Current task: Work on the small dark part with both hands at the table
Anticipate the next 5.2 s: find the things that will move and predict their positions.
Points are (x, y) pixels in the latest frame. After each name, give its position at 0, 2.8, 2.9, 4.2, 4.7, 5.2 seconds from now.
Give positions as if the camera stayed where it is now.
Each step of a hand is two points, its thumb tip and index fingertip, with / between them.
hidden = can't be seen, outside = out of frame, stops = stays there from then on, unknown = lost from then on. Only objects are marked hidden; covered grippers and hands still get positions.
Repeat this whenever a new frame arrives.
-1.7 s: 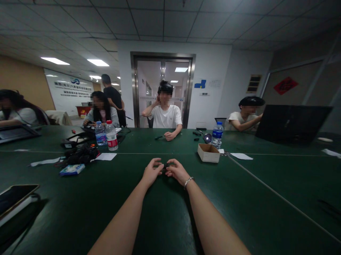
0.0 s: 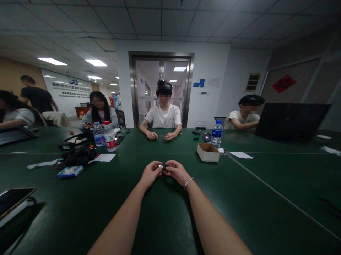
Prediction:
small black part with silver metal end: (163, 167) (225, 195) (215, 191) (166, 166) stops
right hand: (165, 168)/(166, 164) (220, 201)/(217, 197) (211, 196)/(208, 192) (166, 170)/(165, 165) stops

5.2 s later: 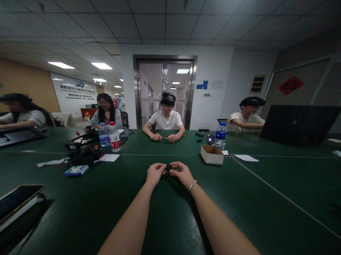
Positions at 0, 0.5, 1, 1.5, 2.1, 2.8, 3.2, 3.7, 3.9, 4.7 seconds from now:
right hand: (170, 171)/(171, 165) (169, 169)/(171, 165) (171, 164)/(172, 164) (171, 166)/(172, 165) (171, 165)/(172, 164) (171, 165)/(172, 165) (171, 165)/(172, 165) stops

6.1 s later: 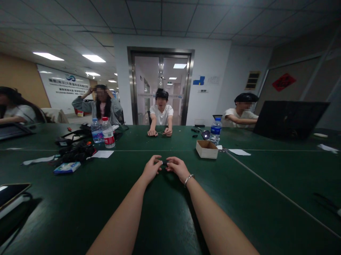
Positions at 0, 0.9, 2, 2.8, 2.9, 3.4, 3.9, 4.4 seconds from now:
left hand: (162, 161)/(162, 158) (162, 160)/(163, 164) stops

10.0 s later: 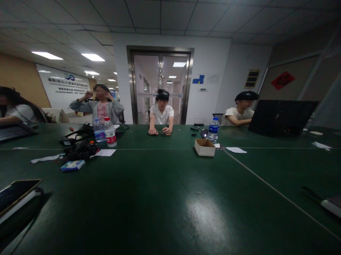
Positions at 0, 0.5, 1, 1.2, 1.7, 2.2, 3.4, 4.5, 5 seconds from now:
small black part with silver metal end: hidden hidden (137, 178) (155, 165) (161, 160) stops

